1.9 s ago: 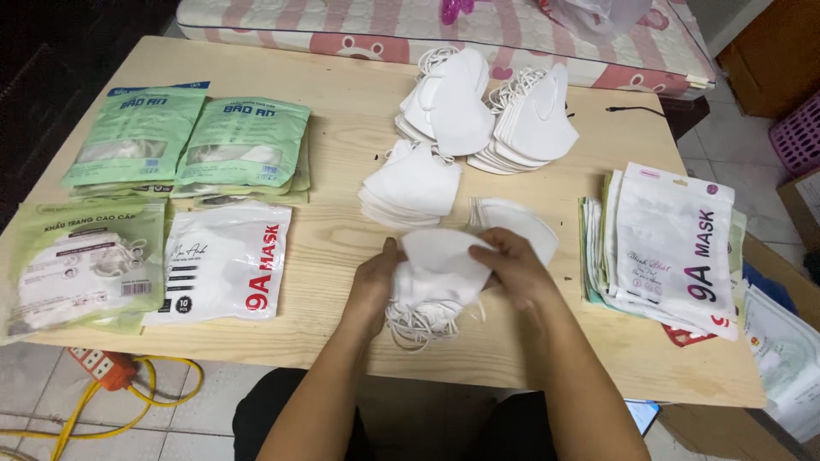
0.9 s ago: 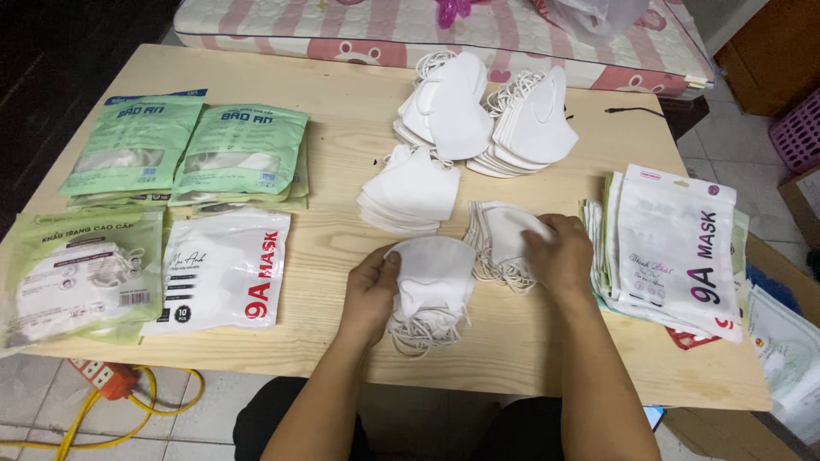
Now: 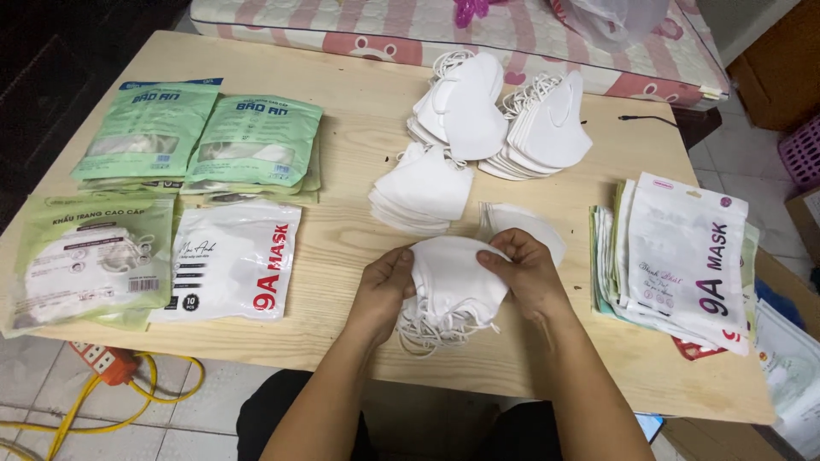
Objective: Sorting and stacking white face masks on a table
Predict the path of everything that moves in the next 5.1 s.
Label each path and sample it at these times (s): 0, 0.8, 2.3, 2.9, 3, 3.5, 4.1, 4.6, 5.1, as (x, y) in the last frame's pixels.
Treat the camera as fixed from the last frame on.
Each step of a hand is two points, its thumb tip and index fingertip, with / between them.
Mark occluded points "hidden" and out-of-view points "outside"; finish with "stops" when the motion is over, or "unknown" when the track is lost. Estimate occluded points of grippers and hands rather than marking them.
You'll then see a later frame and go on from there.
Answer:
stack of white face masks: (448, 287) (449, 289) (437, 289) (430, 284) (430, 285) (440, 290) (437, 293) (440, 285) (440, 283)
white face mask: hidden hidden (514, 231) (433, 268) (430, 268) hidden hidden hidden hidden
white face mask: hidden hidden hidden hidden hidden (516, 235) (529, 235) (464, 269) (444, 270)
left hand: (408, 249)/(427, 247) (410, 251)/(423, 243) (403, 254)/(413, 245) (391, 247)/(408, 241) (407, 251)/(410, 241) (410, 258)/(414, 247) (408, 260)/(411, 249) (398, 255)/(408, 247) (405, 252)/(414, 246)
right hand: (479, 255)/(492, 247) (483, 258)/(493, 250) (520, 240)/(534, 216) (439, 272)/(446, 251) (436, 273)/(444, 251) (521, 243)/(552, 216) (548, 230)/(559, 222) (483, 255)/(490, 241) (461, 257)/(470, 250)

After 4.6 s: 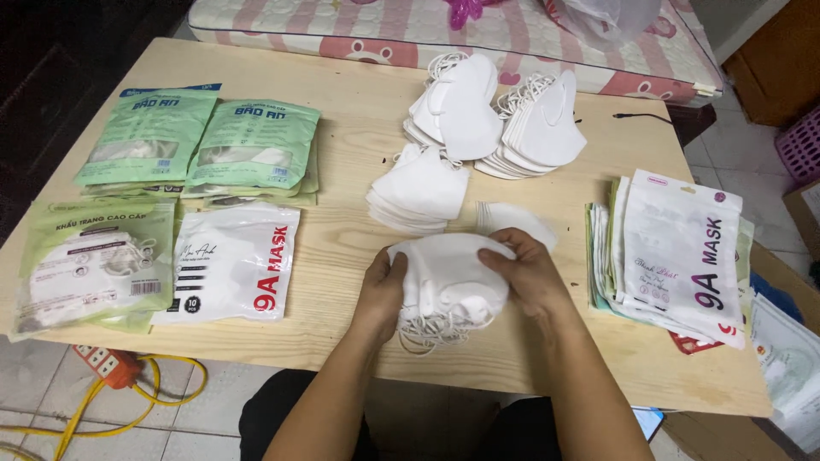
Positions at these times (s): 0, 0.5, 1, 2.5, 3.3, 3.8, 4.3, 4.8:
stack of white face masks: (438, 284) (438, 282) (443, 279) (446, 301) (440, 295) (448, 290) (449, 287) (435, 277)
white face mask: (461, 269) (442, 270) hidden hidden hidden hidden hidden hidden
white face mask: hidden hidden hidden (513, 232) (510, 252) (457, 277) (458, 274) hidden
left hand: (396, 255)/(406, 247) (403, 252)/(412, 246) (400, 252)/(411, 245) (423, 286)/(434, 277) (422, 276)/(430, 267) (421, 256)/(423, 254) (409, 248)/(421, 239) (385, 239)/(395, 231)
right hand: (480, 254)/(487, 241) (459, 257)/(467, 250) (477, 248)/(482, 241) (522, 236)/(542, 214) (541, 235)/(552, 225) (484, 263)/(496, 256) (491, 255)/(502, 248) (507, 229)/(514, 227)

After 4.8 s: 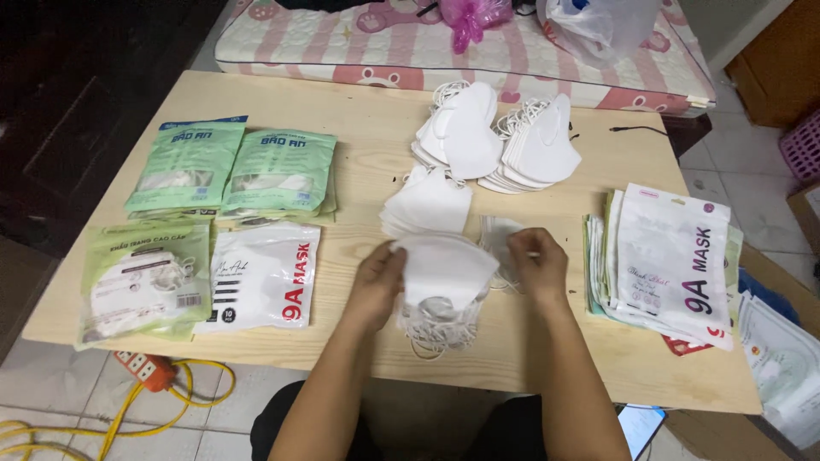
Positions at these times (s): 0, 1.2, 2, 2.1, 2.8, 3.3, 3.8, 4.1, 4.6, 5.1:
small bunch of white face masks: (500, 243) (500, 243) (500, 243) (500, 243) (500, 243) (500, 243) (504, 239) (503, 240) (494, 257) (452, 279)
white face mask: hidden (507, 268) (487, 254) (488, 279) (457, 276) (461, 283) hidden hidden hidden hidden
left hand: (398, 252)/(407, 244) (411, 243)/(424, 238) (415, 248)/(427, 245) (417, 248)/(430, 246) (424, 252)/(438, 247) (432, 254)/(445, 250) (423, 251)/(430, 248) (431, 262)/(435, 251) (430, 271)/(438, 268) (432, 263)/(440, 266)
right hand: (508, 240)/(515, 237) (530, 253)/(537, 236) (512, 245)/(519, 240) (507, 255)/(515, 244) (483, 260)/(494, 254) (476, 267)/(483, 258) (506, 242)/(535, 219) (504, 249)/(527, 222) (507, 258)/(513, 238) (467, 272)/(466, 259)

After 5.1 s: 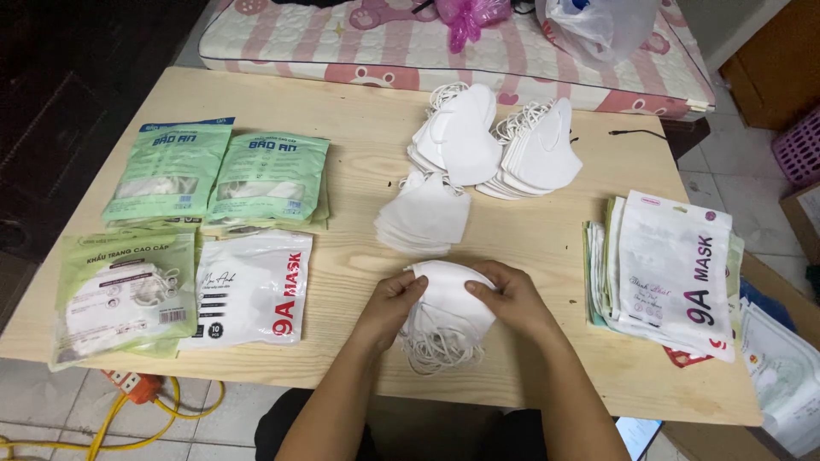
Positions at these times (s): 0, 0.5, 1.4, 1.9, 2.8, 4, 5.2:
stack of white face masks: (447, 307) (451, 316) (455, 310) (456, 315) (433, 297) (407, 279) (417, 300)
thick stack of white face masks: hidden hidden hidden hidden hidden (489, 233) (479, 268)
left hand: (430, 276)/(438, 279) (434, 288)/(433, 282) (421, 276)/(431, 269) (429, 282)/(439, 273) (390, 263)/(387, 256) (368, 253)/(374, 249) (393, 268)/(404, 262)
right hand: (466, 285)/(465, 272) (471, 289)/(475, 282) (488, 281)/(487, 275) (477, 287)/(479, 279) (475, 268)/(482, 251) (504, 237)/(525, 207) (494, 260)/(500, 235)

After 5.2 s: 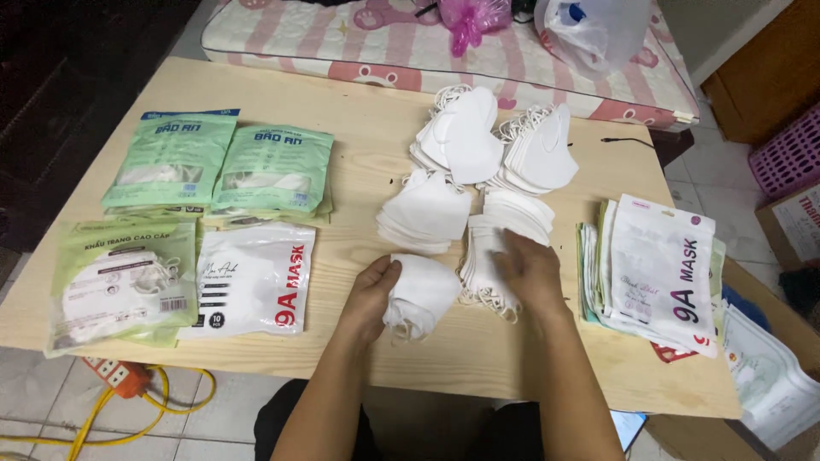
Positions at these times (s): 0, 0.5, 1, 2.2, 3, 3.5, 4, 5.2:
stack of white face masks: (420, 295) (434, 304) (430, 299) (435, 306) (425, 305) (445, 312) stops
thick stack of white face masks: (493, 259) (502, 241) stops
white face mask: hidden (496, 261) (486, 300) (438, 302) hidden hidden hidden hidden
white face mask: hidden hidden hidden (494, 262) (477, 302) (449, 310) hidden hidden
white face mask: hidden hidden hidden hidden hidden hidden (490, 266) (448, 303)
left hand: (398, 263)/(407, 258) (415, 274)/(425, 269) (416, 268)/(427, 265) (417, 273)/(428, 269) (416, 273)/(426, 270) (428, 282)/(438, 280) (418, 281)/(427, 275) (422, 276)/(431, 272)
right hand: (495, 258)/(501, 234) (500, 266)/(506, 245) (496, 276)/(497, 263) (500, 266)/(514, 242) (490, 282)/(493, 273) (454, 290)/(456, 283) (504, 263)/(515, 244) (460, 283)/(459, 279)

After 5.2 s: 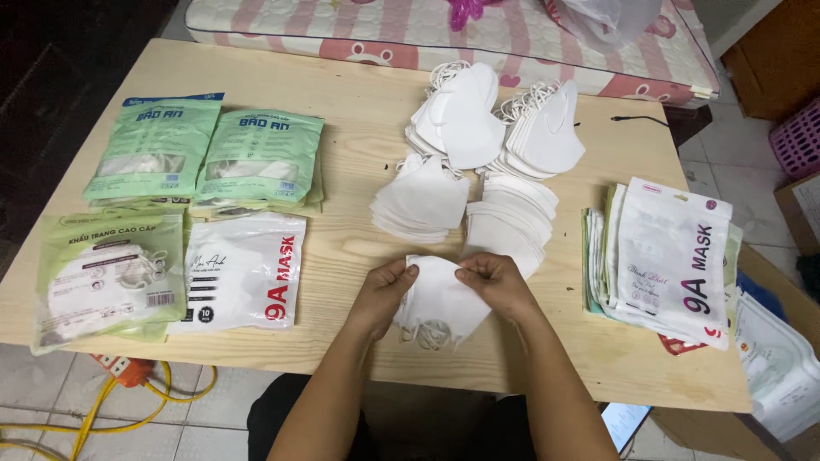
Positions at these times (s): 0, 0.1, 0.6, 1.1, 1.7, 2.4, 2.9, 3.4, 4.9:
white face mask: hidden hidden (494, 252) (496, 254) (494, 253) (493, 252) (492, 253) (491, 253) (449, 290)
right hand: (458, 273)/(457, 269) (457, 274)/(455, 271) (508, 253)/(523, 232) (514, 248)/(524, 239) (522, 244)/(525, 241) (510, 249)/(516, 233) (508, 252)/(511, 246) (507, 254)/(510, 238) (449, 270)/(450, 268)

